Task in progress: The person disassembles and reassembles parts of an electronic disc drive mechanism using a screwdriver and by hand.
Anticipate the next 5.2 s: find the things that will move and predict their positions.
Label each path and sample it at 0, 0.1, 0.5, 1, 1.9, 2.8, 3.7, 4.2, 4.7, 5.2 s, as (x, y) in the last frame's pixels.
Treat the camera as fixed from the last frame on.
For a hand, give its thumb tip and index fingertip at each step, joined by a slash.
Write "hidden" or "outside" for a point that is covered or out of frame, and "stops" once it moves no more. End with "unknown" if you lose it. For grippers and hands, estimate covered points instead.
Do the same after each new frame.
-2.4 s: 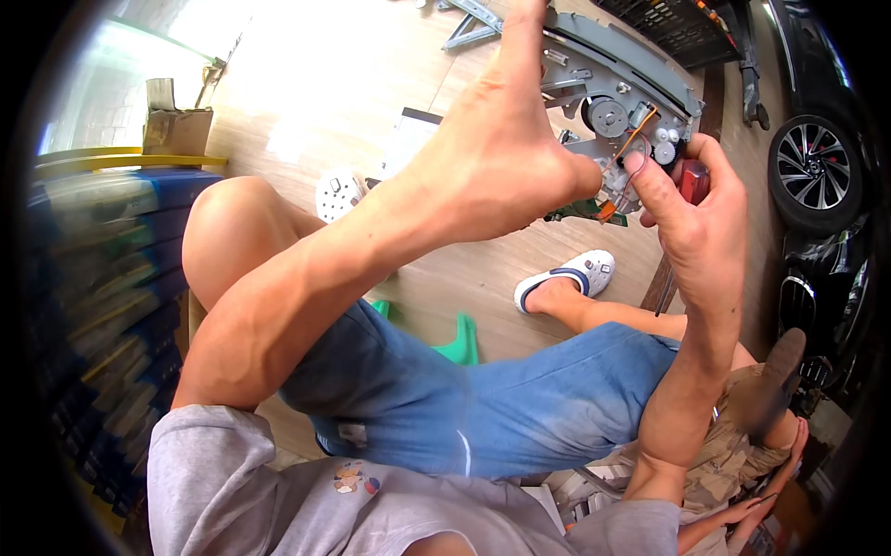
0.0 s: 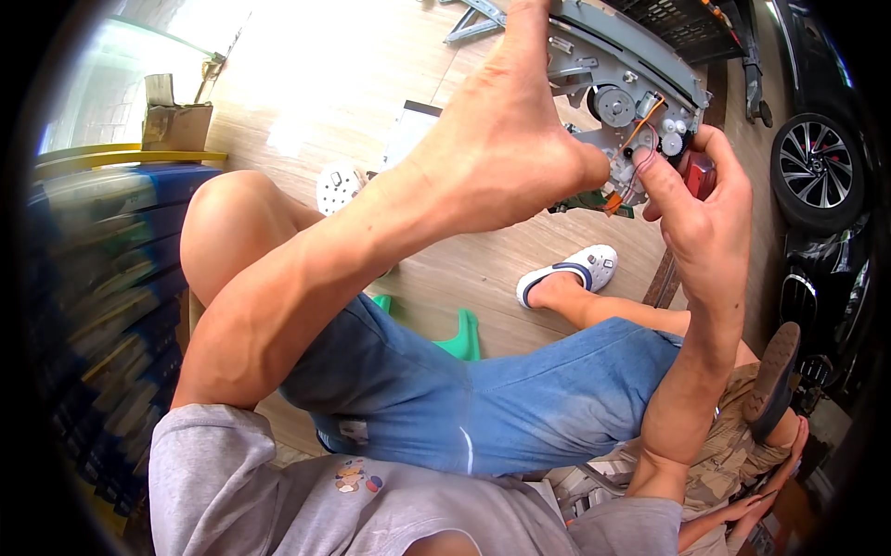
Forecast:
right hand: (641, 144)/(657, 143) (640, 144)/(657, 143) (640, 142)/(657, 142) (639, 144)/(657, 143) (641, 143)/(657, 140) (636, 158)/(654, 134) (633, 160)/(654, 132) stops

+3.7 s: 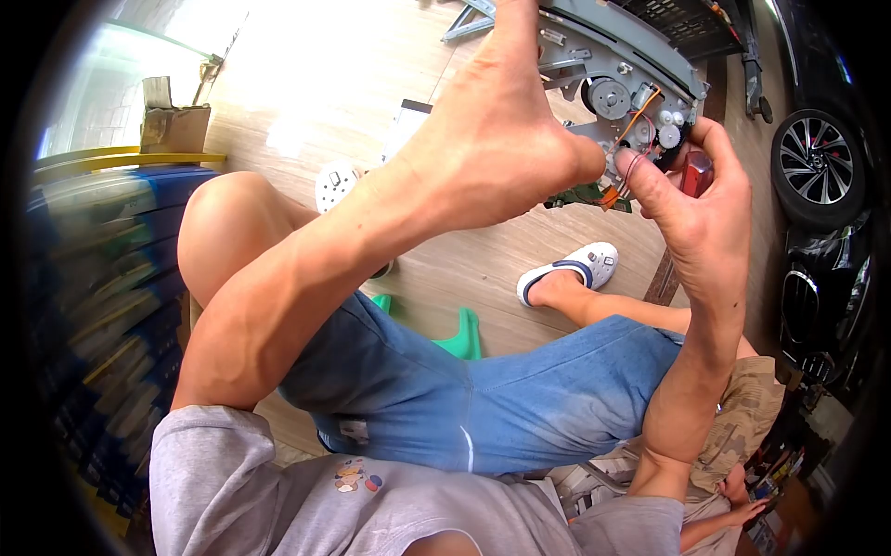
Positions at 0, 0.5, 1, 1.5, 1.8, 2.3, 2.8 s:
left hand: (637, 186)/outside (642, 165)/outside (643, 188)/outside (633, 188)/outside (633, 192)/outside (621, 159)/outside (609, 176)/outside

